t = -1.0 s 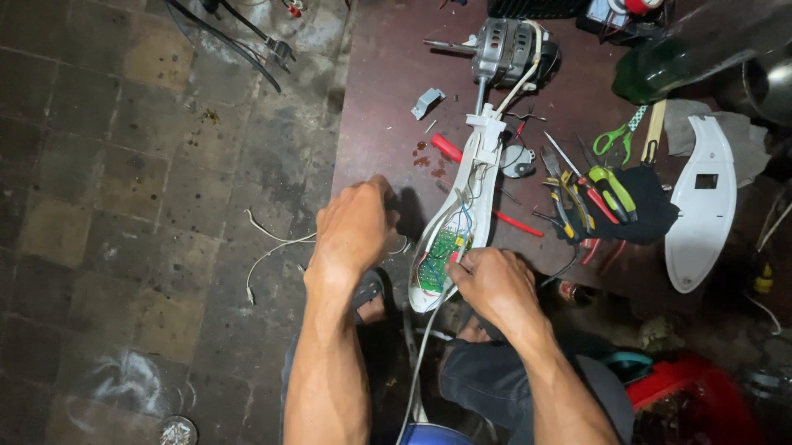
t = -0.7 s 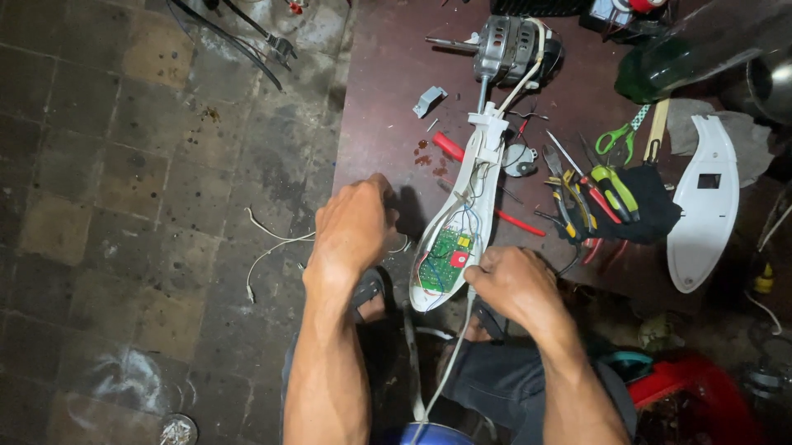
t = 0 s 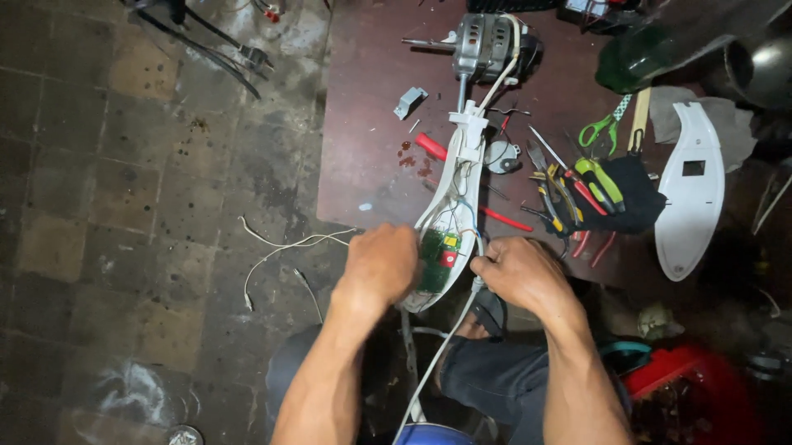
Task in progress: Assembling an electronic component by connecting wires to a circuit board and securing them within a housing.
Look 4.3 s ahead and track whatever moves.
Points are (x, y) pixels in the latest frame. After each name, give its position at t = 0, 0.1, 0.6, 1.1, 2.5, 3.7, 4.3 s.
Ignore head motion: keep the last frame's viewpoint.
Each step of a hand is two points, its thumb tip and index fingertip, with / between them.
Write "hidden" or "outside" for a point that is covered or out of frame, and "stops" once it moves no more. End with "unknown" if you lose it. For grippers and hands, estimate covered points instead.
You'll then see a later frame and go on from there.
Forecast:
white power cord: (458, 321) (459, 321) (461, 321) (461, 319) (467, 322) (481, 324) (481, 324)
left hand: (406, 257)/(408, 259) (406, 267)/(406, 270) (409, 261)/(409, 268) (424, 253)/(415, 257) (397, 258)/(408, 255) (392, 255)/(405, 250) (381, 261)/(405, 246)
right hand: (480, 262)/(492, 278) (480, 261)/(491, 278) (479, 261)/(487, 273) (481, 260)/(486, 269) (489, 261)/(487, 252) (496, 253)/(485, 244) (496, 247)/(486, 253)

